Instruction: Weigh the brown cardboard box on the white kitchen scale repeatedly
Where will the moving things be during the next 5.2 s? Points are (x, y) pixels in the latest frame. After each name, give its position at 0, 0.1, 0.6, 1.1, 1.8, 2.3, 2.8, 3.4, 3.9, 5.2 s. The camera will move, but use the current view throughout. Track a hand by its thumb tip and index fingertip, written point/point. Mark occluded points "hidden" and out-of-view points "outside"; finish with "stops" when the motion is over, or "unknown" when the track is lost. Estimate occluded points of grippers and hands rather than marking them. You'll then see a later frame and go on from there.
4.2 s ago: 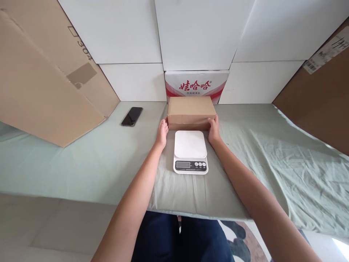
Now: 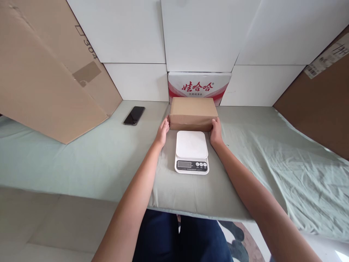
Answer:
small brown cardboard box: (194, 114) (194, 114) (193, 113) (193, 111) (198, 126) (198, 133) stops
left hand: (166, 119)/(169, 114) (166, 119)/(168, 114) (168, 121)/(168, 114) (169, 122)/(171, 113) (161, 152)/(165, 132) (162, 160)/(166, 140) (162, 161)/(164, 140) (153, 158)/(153, 135) (156, 152)/(158, 134) (155, 159)/(159, 139)

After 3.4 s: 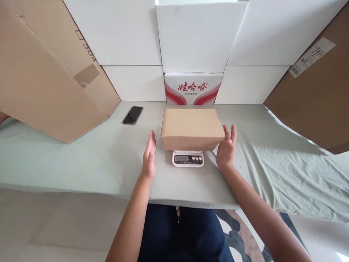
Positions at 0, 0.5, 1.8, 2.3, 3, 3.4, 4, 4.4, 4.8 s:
small brown cardboard box: (192, 129) (192, 129) (191, 129) (193, 109) (187, 112) (188, 112) stops
left hand: (152, 152)/(152, 132) (155, 147)/(156, 131) (154, 153)/(157, 136) (159, 126)/(165, 115) (165, 120)/(168, 115) (154, 117)/(157, 112) (159, 117)/(163, 113) (162, 117)/(166, 114) (171, 121)/(169, 110)
right hand: (228, 140)/(233, 125) (226, 134)/(226, 124) (220, 141)/(218, 131) (209, 125)/(215, 111) (203, 123)/(208, 107) (209, 120)/(219, 108) (209, 120)/(215, 110) (207, 121)/(212, 110) (202, 121)/(207, 108)

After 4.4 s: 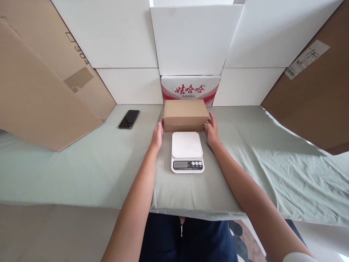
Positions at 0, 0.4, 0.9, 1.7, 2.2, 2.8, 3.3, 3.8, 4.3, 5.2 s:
small brown cardboard box: (186, 115) (187, 113) (189, 132) (189, 132) (189, 133) (189, 132) (191, 132) (191, 132) (191, 132) (190, 122)
left hand: (159, 122)/(163, 117) (169, 125)/(167, 114) (159, 161)/(160, 140) (157, 159)/(158, 140) (142, 157)/(148, 137) (154, 157)/(159, 140) (155, 158)/(160, 140) (152, 154)/(155, 137) (153, 154)/(157, 137) (159, 148)/(160, 130)
right hand: (205, 124)/(210, 112) (200, 125)/(205, 111) (205, 152)/(219, 132) (207, 151)/(220, 132) (231, 144)/(234, 128) (218, 146)/(215, 132) (216, 145)/(215, 132) (225, 140)/(221, 130) (222, 138)/(216, 130) (214, 139)/(213, 130)

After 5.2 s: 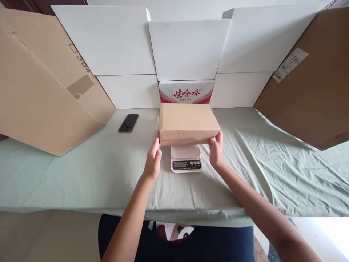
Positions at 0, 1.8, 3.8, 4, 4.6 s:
small brown cardboard box: (188, 124) (185, 117) (185, 114) (188, 122) (192, 131)
left hand: (160, 148)/(160, 132) (155, 124)/(160, 121) (157, 134)/(160, 121) (157, 148)/(160, 132) (158, 159)/(163, 140)

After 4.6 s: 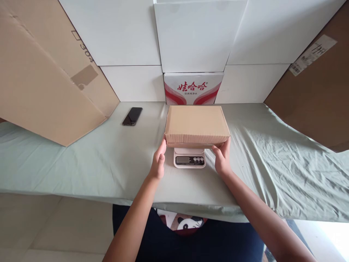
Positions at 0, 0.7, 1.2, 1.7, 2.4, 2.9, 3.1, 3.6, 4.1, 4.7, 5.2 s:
left hand: (161, 154)/(166, 135) (159, 153)/(164, 137) (159, 154)/(164, 137) (160, 154)/(164, 137) (160, 155)/(164, 138) (159, 155)/(164, 137) (159, 155)/(165, 138) (160, 156)/(165, 138) (161, 155)/(165, 138) (152, 153)/(157, 136) (157, 154)/(161, 136)
right hand: (212, 145)/(218, 131) (212, 146)/(221, 129) (211, 146)/(220, 129) (211, 144)/(221, 128) (210, 144)/(220, 128) (215, 143)/(224, 128) (209, 146)/(216, 132) (213, 146)/(215, 135) (212, 146)/(215, 136) (231, 141)/(226, 131) (222, 143)/(222, 131)

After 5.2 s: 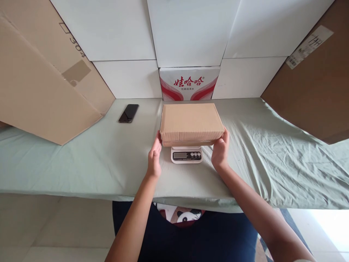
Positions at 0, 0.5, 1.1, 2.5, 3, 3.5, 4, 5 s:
small brown cardboard box: (191, 124) (192, 126) (190, 108) (186, 108) stops
left hand: (155, 150)/(158, 133) (157, 151)/(162, 134) (160, 128)/(163, 115) (144, 113)/(146, 108) (150, 113)/(153, 109) (149, 112)/(154, 109) (159, 113)/(165, 111) (163, 115)/(167, 110)
right hand: (218, 138)/(219, 126) (214, 140)/(214, 129) (209, 123)/(215, 106) (218, 111)/(229, 101) (217, 111)/(226, 102) (217, 111)/(223, 103) (207, 112)/(209, 104) (199, 115)/(203, 103)

